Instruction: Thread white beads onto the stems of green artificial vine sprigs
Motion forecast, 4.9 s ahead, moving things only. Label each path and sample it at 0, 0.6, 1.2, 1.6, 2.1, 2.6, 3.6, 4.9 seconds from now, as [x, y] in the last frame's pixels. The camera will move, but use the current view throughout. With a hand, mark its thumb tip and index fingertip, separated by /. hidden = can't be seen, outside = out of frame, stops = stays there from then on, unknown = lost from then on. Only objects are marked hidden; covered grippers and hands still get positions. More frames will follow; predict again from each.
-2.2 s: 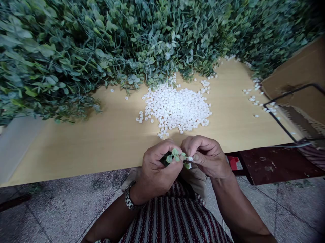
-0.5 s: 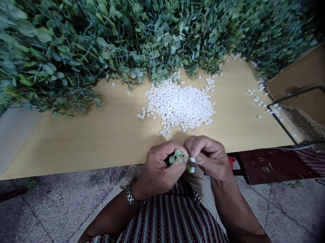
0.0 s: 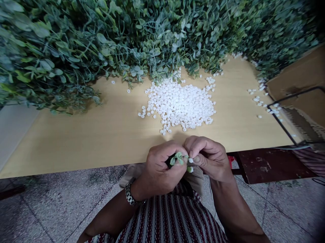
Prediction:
green artificial vine sprig: [180, 161] [180, 158] [180, 158] [180, 154] [188, 158] [181, 156] [186, 158] [191, 164]
small white bead: [191, 161] [189, 155] [187, 154] [189, 149] hidden hidden hidden hidden
small white bead: hidden hidden hidden hidden hidden hidden [200, 143] [197, 158]
left hand: [183, 158]/[187, 166] [182, 155]/[187, 161] [183, 154]/[186, 157] [188, 156]/[187, 153] [187, 155]/[191, 160] [180, 152]/[187, 154] [182, 153]/[188, 158] [190, 158]/[193, 167]
right hand: [194, 159]/[193, 161] [190, 153]/[190, 155] [187, 152]/[187, 153] [199, 148]/[196, 147] [196, 152]/[196, 159] [187, 129]/[187, 133] [201, 142]/[201, 143] [198, 155]/[196, 159]

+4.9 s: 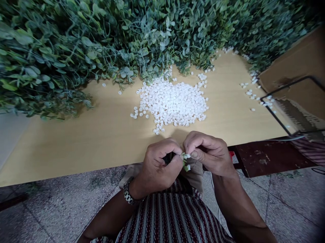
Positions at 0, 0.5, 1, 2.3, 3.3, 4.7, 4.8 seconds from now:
green artificial vine sprig: [183, 161] [183, 161] [183, 162] [183, 164] [190, 178] hidden hidden
branched green artificial vine sprig: hidden hidden hidden hidden hidden [60, 121] [75, 132]
left hand: [182, 155]/[184, 165] [180, 156]/[182, 166] [181, 155]/[183, 167] [182, 157]/[182, 161] [186, 173]/[190, 180] [94, 145]/[100, 153] [102, 157]/[110, 162]
right hand: [189, 152]/[188, 156] [189, 154]/[188, 157] [188, 156]/[187, 159] [189, 157]/[186, 159] [208, 145]/[203, 146] [173, 142]/[167, 140] [172, 142]/[167, 140]

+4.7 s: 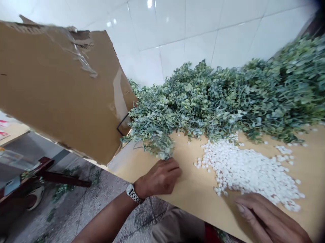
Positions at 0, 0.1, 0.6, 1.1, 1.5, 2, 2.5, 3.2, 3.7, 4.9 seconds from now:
branched green artificial vine sprig: [164, 152] [169, 161] [186, 179] [205, 202] outside [235, 234] [212, 231] [229, 238] [247, 237] [244, 229]
small white bead: hidden hidden hidden hidden hidden hidden hidden [253, 225] [264, 241] [252, 232]
left hand: [174, 173]/[176, 182] [178, 186]/[183, 194] [184, 205]/[183, 212] outside outside [235, 231]/[238, 236] [215, 203]/[218, 204] [242, 222]/[240, 242] [257, 237]/outside [250, 230]/outside
right hand: [244, 211]/[236, 204] [243, 211]/[236, 204] [216, 201]/[208, 187] [213, 211]/[208, 194] [236, 232]/[235, 235] [243, 227]/[244, 234] [242, 200]/[234, 194] [253, 223]/[251, 225] [262, 234]/[260, 237] [251, 226]/[251, 232]

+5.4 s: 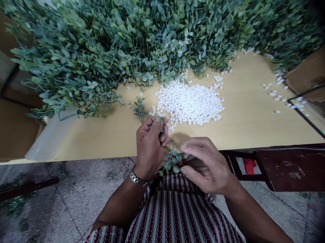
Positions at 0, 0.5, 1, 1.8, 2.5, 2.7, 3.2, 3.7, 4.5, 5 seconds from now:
branched green artificial vine sprig: [170, 157] [183, 146] [173, 146] [153, 156] [175, 155] [175, 155] [174, 156] [174, 156] [162, 143] [171, 149]
small white bead: [184, 144] [178, 139] [163, 142] [148, 134] [178, 145] [180, 146] [180, 149] [179, 148] [151, 128] [163, 146]
small white bead: hidden hidden hidden hidden [192, 148] [192, 148] [190, 151] [187, 150] [166, 126] [171, 145]
left hand: [165, 118]/[162, 127] [181, 143]/[179, 133] [181, 146]/[182, 144] [157, 140]/[157, 142] [187, 147]/[192, 153] [186, 149]/[194, 154] [184, 150]/[189, 157] [185, 149]/[188, 156] [168, 130]/[163, 128] [183, 149]/[183, 146]
right hand: [183, 164]/[180, 148] [188, 146]/[190, 146] [176, 149]/[181, 155] [174, 131]/[174, 136] [192, 144]/[190, 147] [192, 146]/[190, 149] [190, 147]/[189, 151] [187, 147]/[188, 151] [177, 167]/[170, 161] [177, 150]/[180, 156]

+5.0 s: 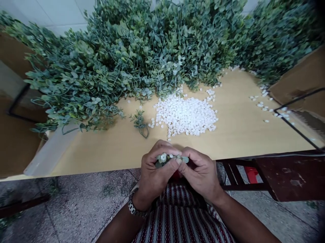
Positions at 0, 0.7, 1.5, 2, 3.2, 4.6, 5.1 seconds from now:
branched green artificial vine sprig: [171, 161] [167, 163] [162, 161] [163, 165] [173, 163] [173, 161] [171, 159]
small white bead: [163, 157] [156, 160] [156, 161] [163, 164] [172, 159] [172, 157] [169, 153]
small white bead: [171, 157] [166, 159] [162, 158] hidden hidden hidden hidden
small white bead: hidden hidden hidden hidden [188, 160] [183, 157] [179, 156]
left hand: [182, 160]/[182, 157] [176, 163]/[180, 159] [173, 161]/[175, 160] [172, 161]/[171, 168] [180, 162]/[183, 166] [179, 158]/[181, 163] [175, 156]/[178, 160]
right hand: [176, 160]/[180, 167] [170, 167]/[173, 171] [174, 165]/[171, 153] [175, 157]/[175, 163] [187, 156]/[187, 160] [182, 154]/[183, 157] [181, 156]/[179, 157]

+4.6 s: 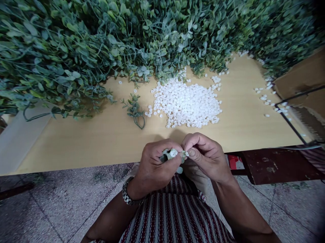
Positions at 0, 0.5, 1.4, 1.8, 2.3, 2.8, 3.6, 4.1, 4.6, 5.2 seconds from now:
small green sprig with looped stem: [135, 111] [135, 111] [135, 111] [133, 107] [156, 133] [174, 146] [189, 143] [190, 147] [189, 149] [189, 149]
small white bead: hidden hidden hidden hidden hidden hidden [210, 139] [205, 146] [207, 153] [206, 155]
right hand: [187, 150]/[187, 154] [184, 151]/[182, 153] [206, 146]/[202, 144] [197, 146]/[192, 144] [198, 146]/[195, 144] [206, 136]/[202, 137] [212, 139]/[212, 139] [206, 147]/[208, 146] [208, 151]/[208, 152] [208, 153]/[207, 154]

